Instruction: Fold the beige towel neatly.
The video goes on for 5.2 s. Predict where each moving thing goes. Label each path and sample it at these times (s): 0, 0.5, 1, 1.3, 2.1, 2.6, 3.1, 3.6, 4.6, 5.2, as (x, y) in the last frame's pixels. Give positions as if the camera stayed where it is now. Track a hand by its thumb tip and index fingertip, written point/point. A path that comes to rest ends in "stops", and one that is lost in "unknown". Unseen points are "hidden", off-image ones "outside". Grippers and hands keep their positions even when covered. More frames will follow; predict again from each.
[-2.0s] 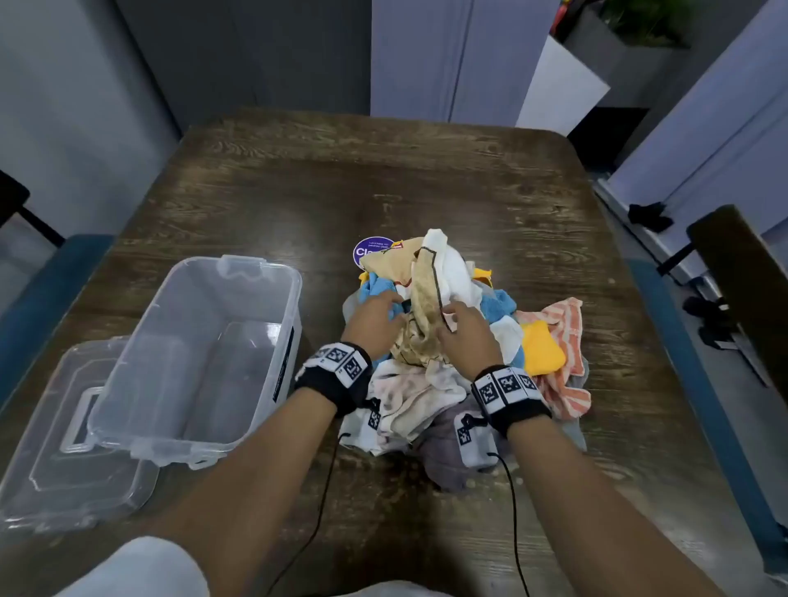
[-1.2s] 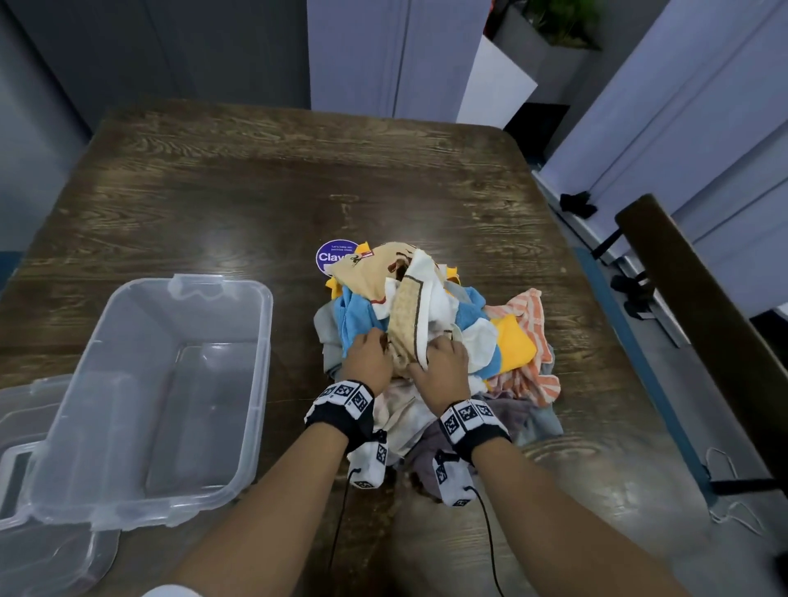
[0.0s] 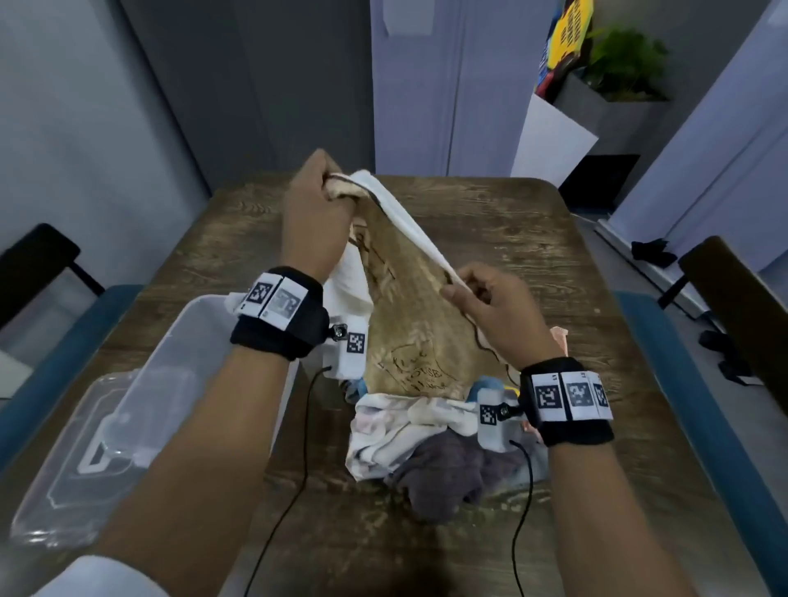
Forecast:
beige towel with Love House Home print: (400, 302) (387, 231) (365, 257) (363, 245) (364, 274) (353, 247) (367, 315) (397, 330) (404, 340) (371, 268)
left hand: (344, 203)/(339, 197) (289, 48)/(274, 40) (262, 58)/(259, 28) (240, 29)/outside (229, 7)/(228, 31) (231, 5)/(244, 5) (328, 140)/(335, 161) (399, 248)/(409, 261) (425, 277)/(419, 278) (285, 133)/(278, 140)
right hand: (445, 288)/(447, 296) (487, 222)/(484, 247) (463, 372)/(454, 367) (476, 370)/(474, 377) (555, 302)/(543, 276) (494, 379)/(494, 385) (512, 347)/(504, 340) (467, 279)/(475, 265) (426, 281)/(423, 283) (482, 275)/(464, 260)

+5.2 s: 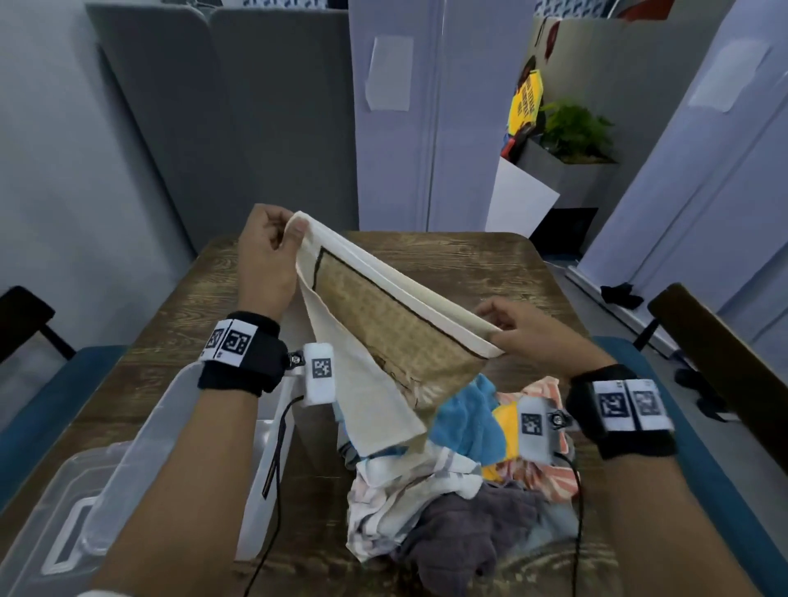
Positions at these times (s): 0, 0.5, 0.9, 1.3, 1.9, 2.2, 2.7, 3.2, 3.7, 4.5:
beige towel with Love House Home print: (384, 338) (404, 328) (390, 332) (342, 305) (389, 357) (406, 414) (392, 397) (368, 488) (376, 498) (392, 562)
left hand: (303, 216)/(297, 223) (289, 208)/(286, 217) (279, 215)/(277, 223) (307, 163)/(302, 176) (275, 282)/(273, 290) (400, 331)/(399, 312) (380, 314)/(369, 327) (251, 404)/(249, 416) (256, 425)/(257, 438) (350, 501)/(335, 485)
right hand: (489, 341)/(471, 327) (495, 285)/(491, 285) (489, 282)/(474, 281) (401, 380)/(400, 357) (483, 275)/(473, 276) (429, 322)/(427, 318) (408, 434)/(408, 427) (462, 453)/(476, 473) (481, 448)/(484, 458) (429, 509)/(436, 499)

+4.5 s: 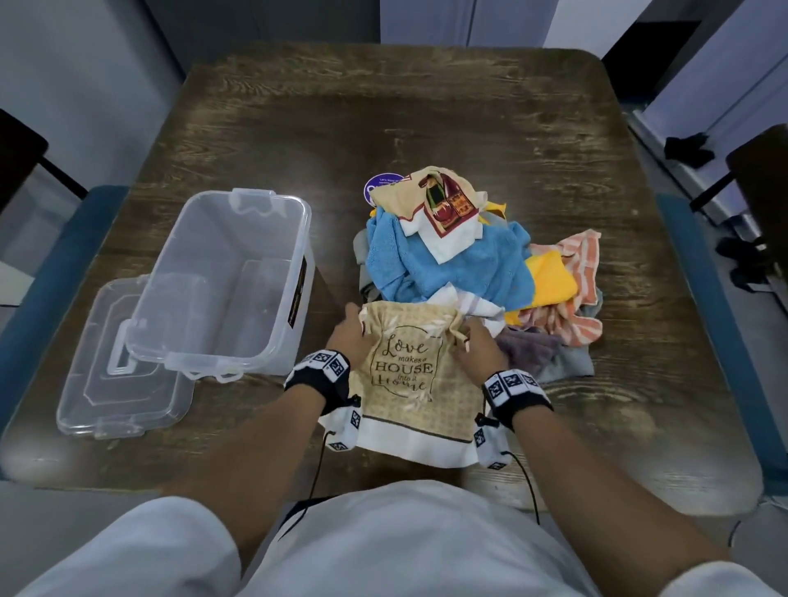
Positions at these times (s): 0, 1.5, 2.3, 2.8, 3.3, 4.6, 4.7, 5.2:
beige towel with Love House Home print: (412, 384) (401, 377) (412, 393) (412, 392) (407, 276) (432, 331) (423, 328) (416, 330)
left hand: (374, 333)/(359, 320) (318, 310)/(318, 321) (417, 330)/(415, 331) (416, 311)/(411, 315) (363, 209)/(380, 222) (401, 305)/(377, 260) (392, 289)/(367, 246) (384, 298)/(373, 277)
right hand: (449, 345)/(457, 337) (489, 322)/(488, 326) (426, 319)/(415, 325) (440, 306)/(427, 311) (428, 275)/(429, 266) (464, 263)/(449, 276) (454, 277)/(440, 277) (451, 293)/(449, 275)

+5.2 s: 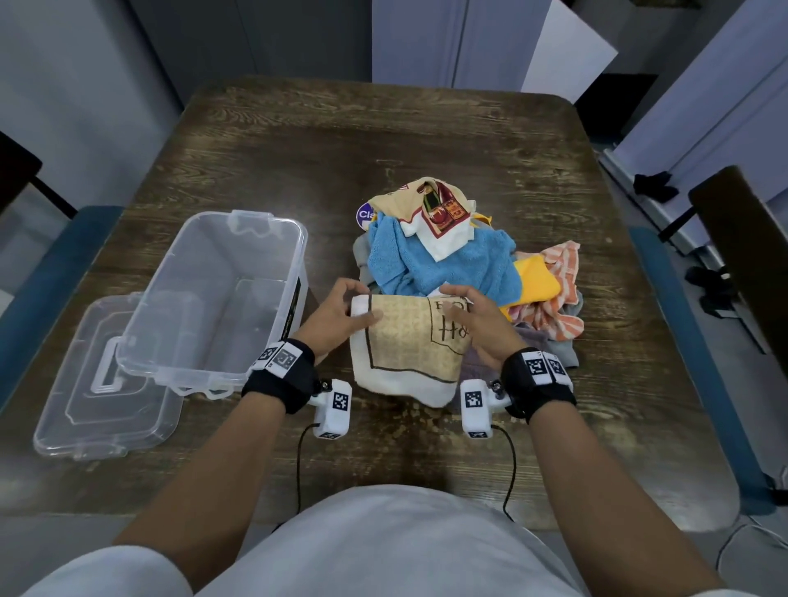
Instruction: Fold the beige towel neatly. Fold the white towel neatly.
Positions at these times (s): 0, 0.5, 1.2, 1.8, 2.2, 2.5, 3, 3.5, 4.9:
beige towel with Love House Home print: (409, 346) (409, 332) (410, 314) (396, 317) (387, 340) (373, 371) (360, 410) (359, 410) (366, 418)
left hand: (379, 314)/(368, 294) (370, 322)/(364, 304) (373, 283)/(367, 277) (363, 272)/(372, 267) (345, 302)/(332, 306) (331, 336)/(319, 338) (312, 393)/(316, 368) (347, 444)/(341, 378) (372, 409)/(368, 352)
right hand: (442, 310)/(440, 293) (447, 304)/(453, 304) (457, 274)/(458, 276) (435, 291)/(422, 287) (426, 306)/(425, 307) (408, 338)/(410, 341) (405, 385)/(406, 358) (367, 439)/(370, 386) (438, 256)/(441, 225)

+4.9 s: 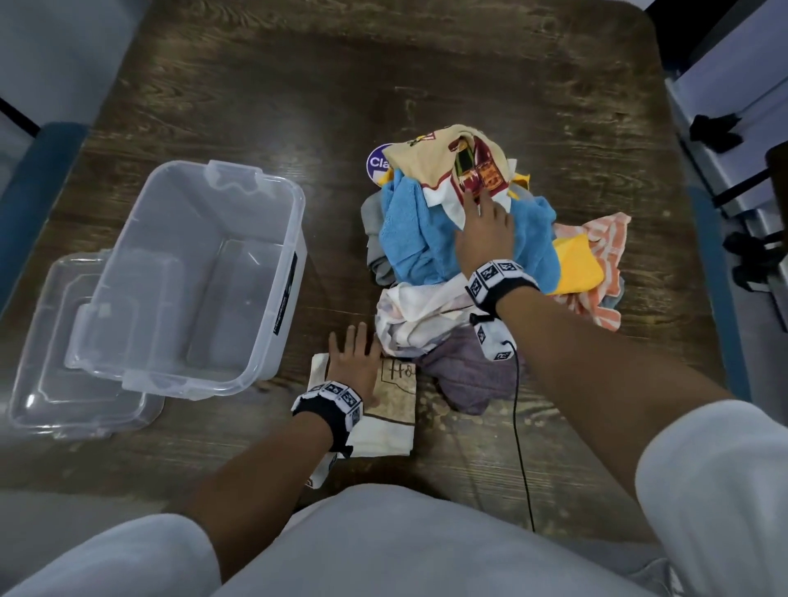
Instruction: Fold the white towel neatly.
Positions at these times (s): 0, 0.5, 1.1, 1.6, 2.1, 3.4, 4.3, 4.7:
white towel with wine bottle print: (453, 166) (453, 161) (452, 135) (558, 76) (590, 128) (479, 280) (454, 376) (431, 384)
left hand: (375, 401)/(373, 336) (376, 406)/(369, 337) (454, 249)/(418, 201) (457, 217)/(474, 196) (522, 186)/(501, 205) (465, 244)/(475, 217) (371, 265)/(360, 265) (341, 322)/(331, 307)
right hand: (464, 232)/(472, 192) (473, 203)/(473, 197) (514, 43)/(501, 71) unknown

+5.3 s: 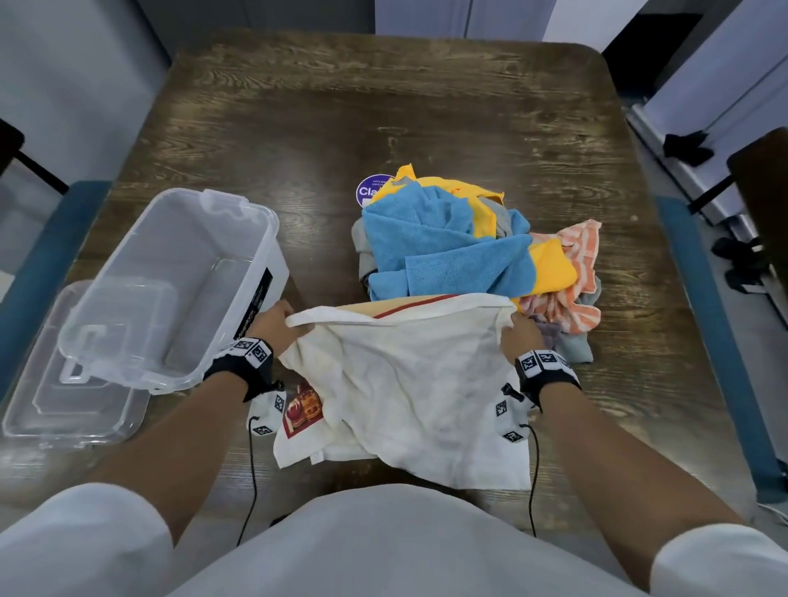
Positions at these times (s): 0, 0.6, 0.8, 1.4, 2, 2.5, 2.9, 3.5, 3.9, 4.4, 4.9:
white towel with wine bottle print: (412, 388) (412, 375) (411, 375) (407, 373) (411, 389) (410, 393) (408, 393) (410, 393) (392, 345) (383, 229) (391, 206)
clear plastic storage box: (176, 289) (152, 296) stops
left hand: (310, 326)/(292, 322) (277, 333)/(287, 326) (295, 341)/(284, 313) (333, 340)/(329, 339) (406, 291)/(402, 302) (419, 312)/(414, 315) (424, 325)/(419, 323) (417, 309)/(414, 308) (403, 197)/(413, 196) (243, 88)/(255, 97) (191, 87)/(213, 99)
right hand: (510, 329)/(512, 322) (511, 326)/(514, 328) (506, 328)/(506, 330) (476, 340)/(480, 340) (430, 309)/(429, 304) (432, 325)/(414, 323) (440, 323)/(424, 313) (434, 314)/(427, 302) (425, 276)/(423, 257) (503, 192)/(521, 216) (544, 111)/(568, 91)

